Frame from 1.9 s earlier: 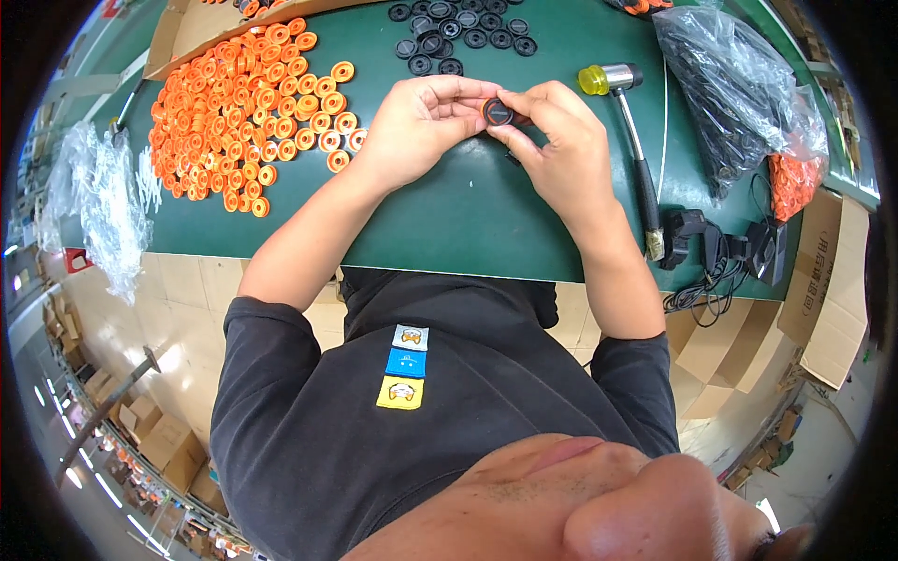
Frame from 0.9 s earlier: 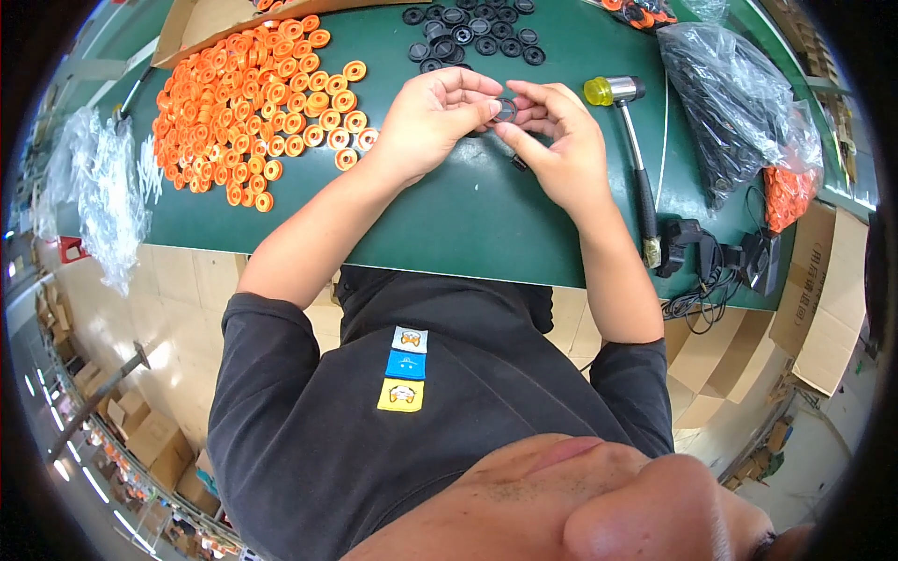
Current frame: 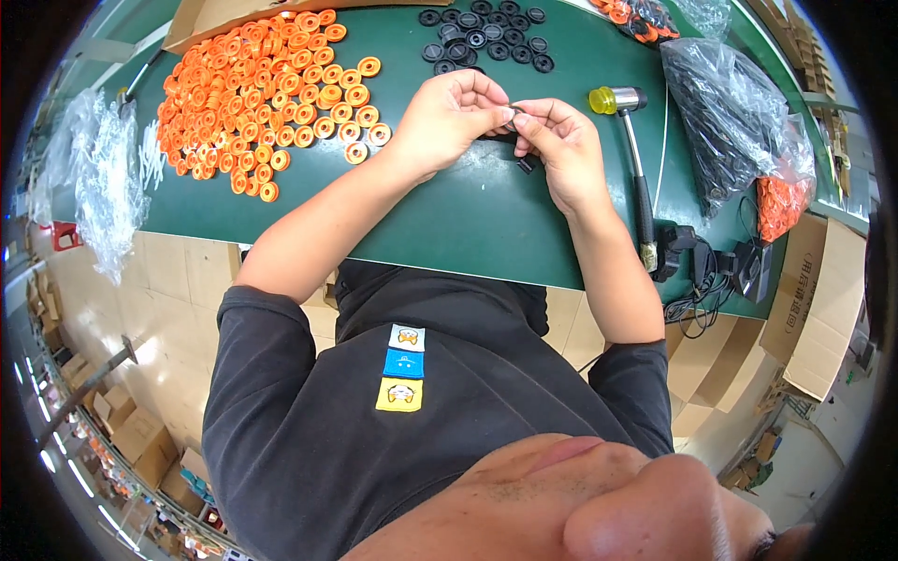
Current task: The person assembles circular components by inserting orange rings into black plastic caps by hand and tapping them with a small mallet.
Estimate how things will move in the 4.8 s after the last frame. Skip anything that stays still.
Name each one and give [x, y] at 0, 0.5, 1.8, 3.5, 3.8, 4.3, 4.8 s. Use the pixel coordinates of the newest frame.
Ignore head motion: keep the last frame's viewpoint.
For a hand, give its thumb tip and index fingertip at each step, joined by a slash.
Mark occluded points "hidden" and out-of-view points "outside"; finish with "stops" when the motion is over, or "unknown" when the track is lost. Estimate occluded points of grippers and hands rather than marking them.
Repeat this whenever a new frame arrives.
small mallet with yellow and black head: [636, 158] [636, 158] [552, 175] [631, 152] stops
black plastic cap: [514, 115] [515, 133] [508, 140] hidden hidden hidden hidden
black plastic cap: hidden hidden hidden [478, 97] [491, 113] [524, 82] [530, 92]
orange plastic ring: hidden hidden hidden hidden hidden [498, 71] [515, 90]
left hand: [507, 113]/[504, 102] [513, 126]/[512, 121] [499, 90]/[509, 70] outside [376, 65]/[367, 50] [500, 77]/[510, 58] [510, 97]/[519, 71]
right hand: [516, 116]/[512, 107] [541, 109]/[561, 83] [558, 188]/[554, 164] [486, 121]/[477, 87] [492, 125]/[491, 108] [513, 94]/[521, 74] [519, 106]/[534, 77]

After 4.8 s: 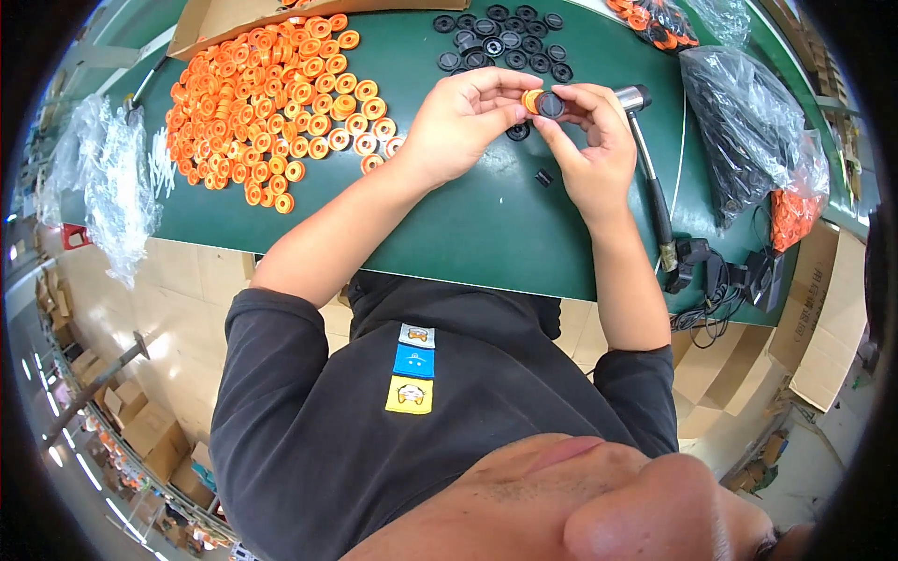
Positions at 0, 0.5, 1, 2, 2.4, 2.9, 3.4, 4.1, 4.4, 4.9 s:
small mallet with yellow and black head: [647, 161] [647, 161] [647, 161] [647, 161] [647, 161] [647, 161] [647, 161] [651, 170] [654, 172] [608, 217]
black plastic cap: [549, 104] [546, 110] [545, 113] [542, 117] [541, 111] [537, 110] [535, 111] [551, 170] [527, 162] [527, 162]
orange plastic ring: [533, 101] [537, 109] [541, 113] [548, 108] [550, 107] hidden hidden [554, 172] [525, 166] [525, 166]
left hand: [528, 109]/[537, 81] [525, 114]/[536, 91] [521, 114]/[533, 92] [523, 106]/[527, 91] [528, 106]/[530, 86] [527, 105]/[527, 89] [528, 101]/[527, 82] [553, 157]/[557, 150] [532, 131]/[542, 123] [510, 111]/[514, 100]
right hand: [537, 118]/[553, 88] [534, 124]/[549, 94] [532, 128]/[548, 99] [527, 130]/[539, 99] [532, 111]/[534, 88] [535, 108]/[532, 96] [541, 106]/[535, 95] [619, 147]/[644, 117] [651, 173]/[655, 152] [604, 229]/[605, 186]

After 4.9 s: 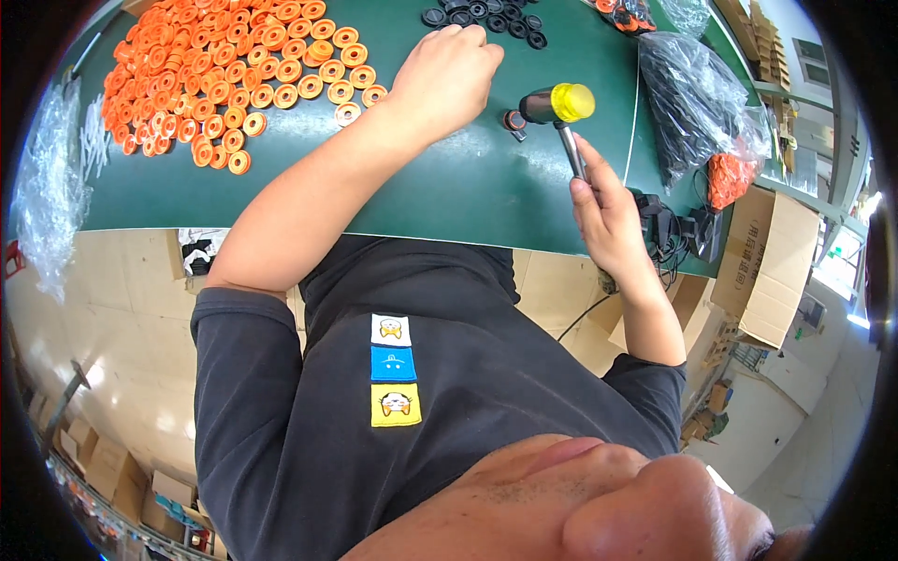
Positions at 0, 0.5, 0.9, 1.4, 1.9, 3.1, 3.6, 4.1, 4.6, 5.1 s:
small mallet with yellow and black head: [578, 171] [567, 167] [561, 177] [593, 141] [607, 132] stops
black plastic cap: hidden hidden hidden hidden [471, 63] [533, 66] [532, 68] [531, 71] [526, 72] [523, 74]
left hand: [481, 72]/[485, 62] [476, 64]/[480, 56] [481, 59]/[491, 47] [514, 115]/[543, 78] outside [503, 74]/[512, 55] [508, 77]/[517, 55] [508, 78]/[516, 57] [502, 79]/[511, 58] [497, 76]/[507, 58]
right hand: [574, 182]/[573, 144] [562, 178]/[561, 136] [559, 186]/[556, 149] [583, 146]/[591, 116] [471, 90]/[466, 54] [513, 79]/[523, 51] [521, 86]/[534, 54] [519, 85]/[533, 57] [518, 87]/[534, 61] [516, 90]/[530, 64]

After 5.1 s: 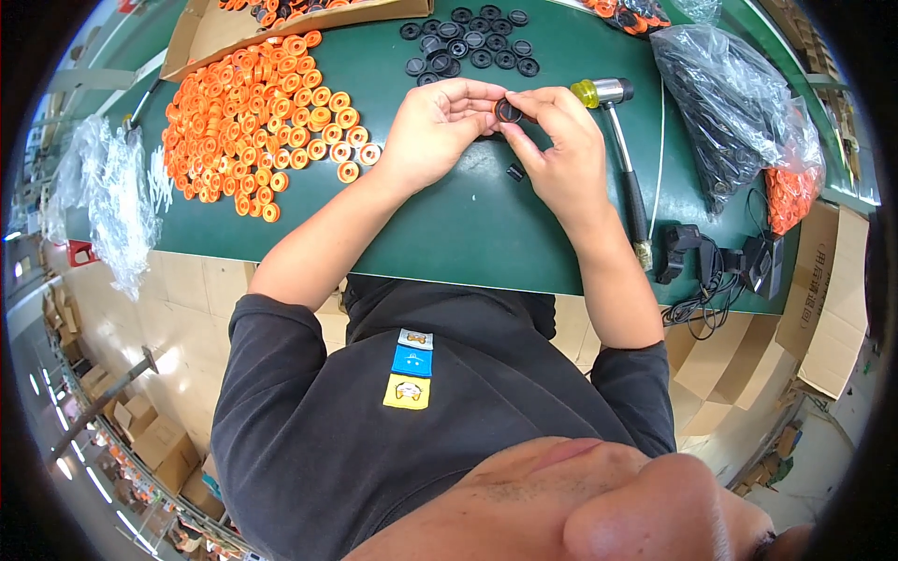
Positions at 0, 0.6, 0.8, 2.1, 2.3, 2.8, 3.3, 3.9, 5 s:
small mallet with yellow and black head: [624, 158] [624, 158] [624, 158] [624, 158] [624, 158] [615, 172] [553, 207] [552, 199] [575, 198]
black plastic cap: [508, 109] [504, 104] [507, 109] [512, 108] [507, 123] [505, 148] [505, 148] [505, 148] hidden
orange plastic ring: [502, 109] [507, 101] [508, 98] [511, 120] [511, 123] [508, 150] [508, 150] hidden hidden
left hand: [490, 114]/[501, 93] [494, 104]/[503, 90] [497, 108]/[504, 92] [502, 101]/[508, 95] [504, 109]/[509, 104] [504, 110]/[509, 104] [491, 102]/[498, 95] [485, 92]/[489, 85] [505, 130]/[507, 111]
right hand: [507, 127]/[512, 98] [504, 116]/[511, 86] [508, 113]/[508, 95] [523, 98]/[512, 100] [533, 99]/[542, 84] [610, 161]/[624, 165] [576, 220]/[568, 165] [568, 217]/[557, 164] [576, 215]/[577, 166]

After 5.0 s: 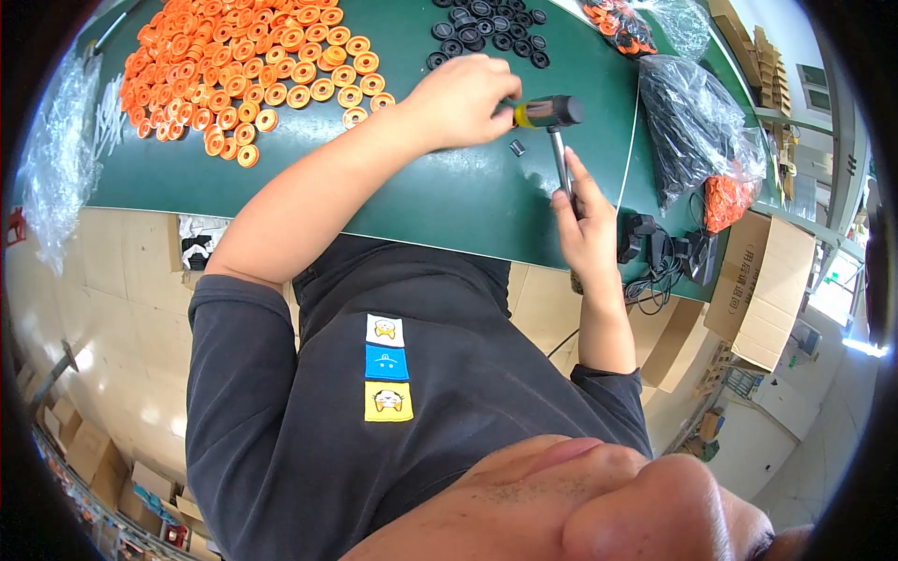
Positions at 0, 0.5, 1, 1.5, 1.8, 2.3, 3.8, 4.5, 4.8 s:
small mallet with yellow and black head: [564, 180] [607, 152] stops
black plastic cap: hidden [505, 116] outside hidden hidden hidden hidden hidden hidden
orange plastic ring: hidden [503, 118] outside hidden hidden hidden hidden hidden hidden
orange plastic ring: hidden hidden hidden hidden hidden [500, 77] [511, 91] [509, 91] hidden
left hand: [506, 110]/[510, 93] [501, 127]/[503, 108] outside outside outside [511, 76]/[510, 71] [507, 92]/[515, 79] [509, 90]/[516, 77] [515, 87]/[514, 79]
right hand: [557, 196]/[565, 153] [614, 147]/[624, 121] [519, 89]/[522, 62] [509, 97]/[515, 76] [508, 97]/[519, 73] [525, 87]/[527, 70] [516, 105]/[535, 78] [510, 107]/[532, 81] [508, 109]/[529, 83]

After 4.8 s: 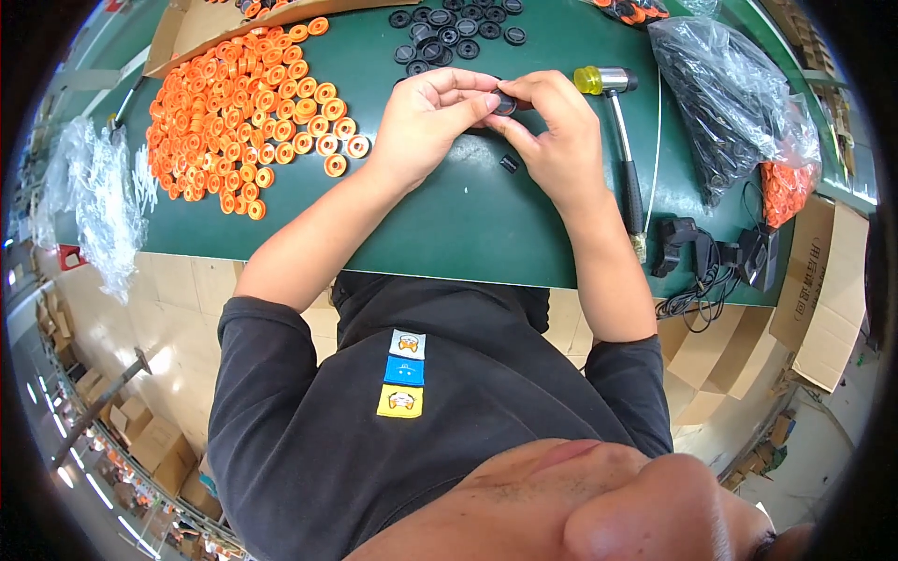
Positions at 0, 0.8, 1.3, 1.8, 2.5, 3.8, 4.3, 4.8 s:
small mallet with yellow and black head: [624, 149] [624, 149] [624, 149] [627, 154] [568, 194] [612, 156] stops
black plastic cap: [502, 102] [496, 94] [503, 98] [505, 136] [505, 136] hidden hidden hidden
black plastic cap: [496, 85] [496, 85] [496, 85] [496, 85] [496, 85] [496, 85] [509, 121] [503, 104]
orange plastic ring: [319, 25] [319, 25] [319, 25] [319, 25] [319, 25] [319, 25] [374, 41] [442, 68]
left hand: [490, 97]/[495, 85] [489, 97]/[494, 82] [499, 99]/[501, 89] [496, 110]/[504, 102] [481, 87]/[489, 77] [460, 36]/[457, 17] [328, 14]/[327, 8] [440, 62]/[439, 48]
right hand: [492, 122]/[505, 89] [497, 100]/[494, 85] [505, 99]/[505, 86] [622, 156]/[632, 133] [558, 205]/[555, 165] [559, 140]/[565, 105] [498, 126]/[502, 110] [503, 117]/[498, 90]

